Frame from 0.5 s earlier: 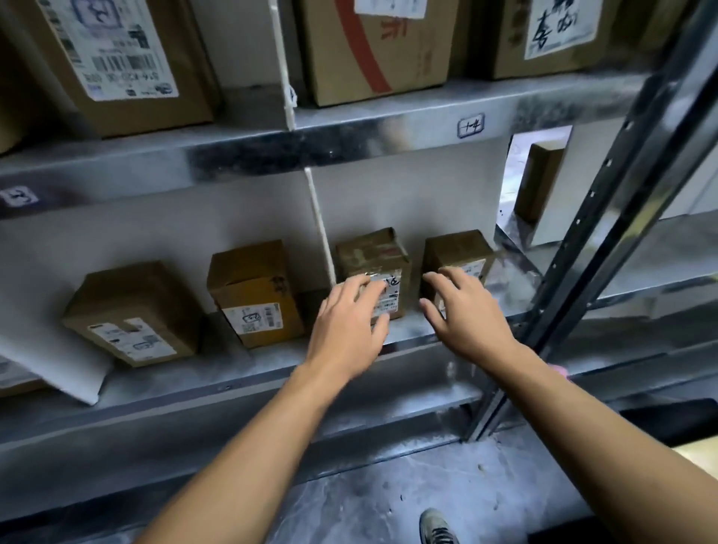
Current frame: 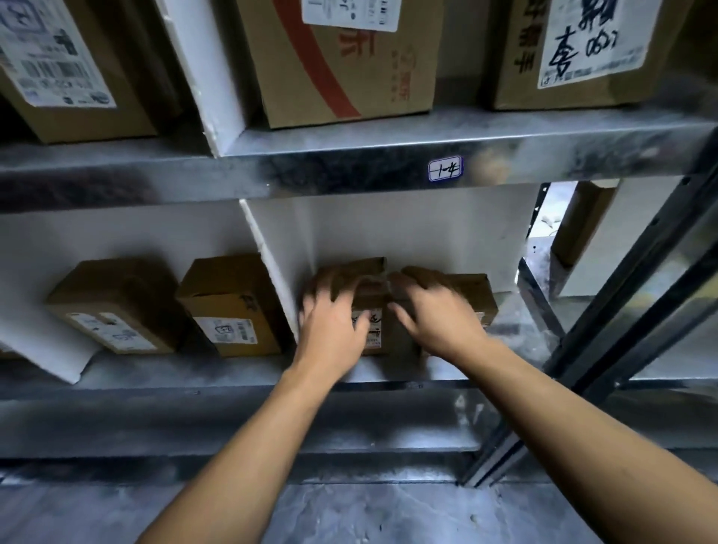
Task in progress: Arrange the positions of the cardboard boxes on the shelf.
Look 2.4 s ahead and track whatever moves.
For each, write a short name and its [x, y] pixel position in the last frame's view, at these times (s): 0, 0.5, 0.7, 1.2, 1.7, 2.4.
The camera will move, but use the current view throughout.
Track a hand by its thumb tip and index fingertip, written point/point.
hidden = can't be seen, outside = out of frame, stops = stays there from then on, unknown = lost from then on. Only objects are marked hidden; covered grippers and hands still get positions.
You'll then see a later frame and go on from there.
small brown cardboard box with white label: [463, 308] [463, 308] [463, 308] [463, 308] [447, 314] [449, 312]
left hand: [364, 311]/[353, 275] [358, 309]/[352, 281] [359, 303]/[355, 280] [363, 304]/[355, 281] [439, 308]/[436, 276] [452, 313]/[448, 291]
right hand: [392, 304]/[392, 275] [387, 308]/[386, 283] [389, 307]/[388, 285] [395, 309]/[394, 284] [475, 306]/[474, 279] [489, 311]/[486, 290]

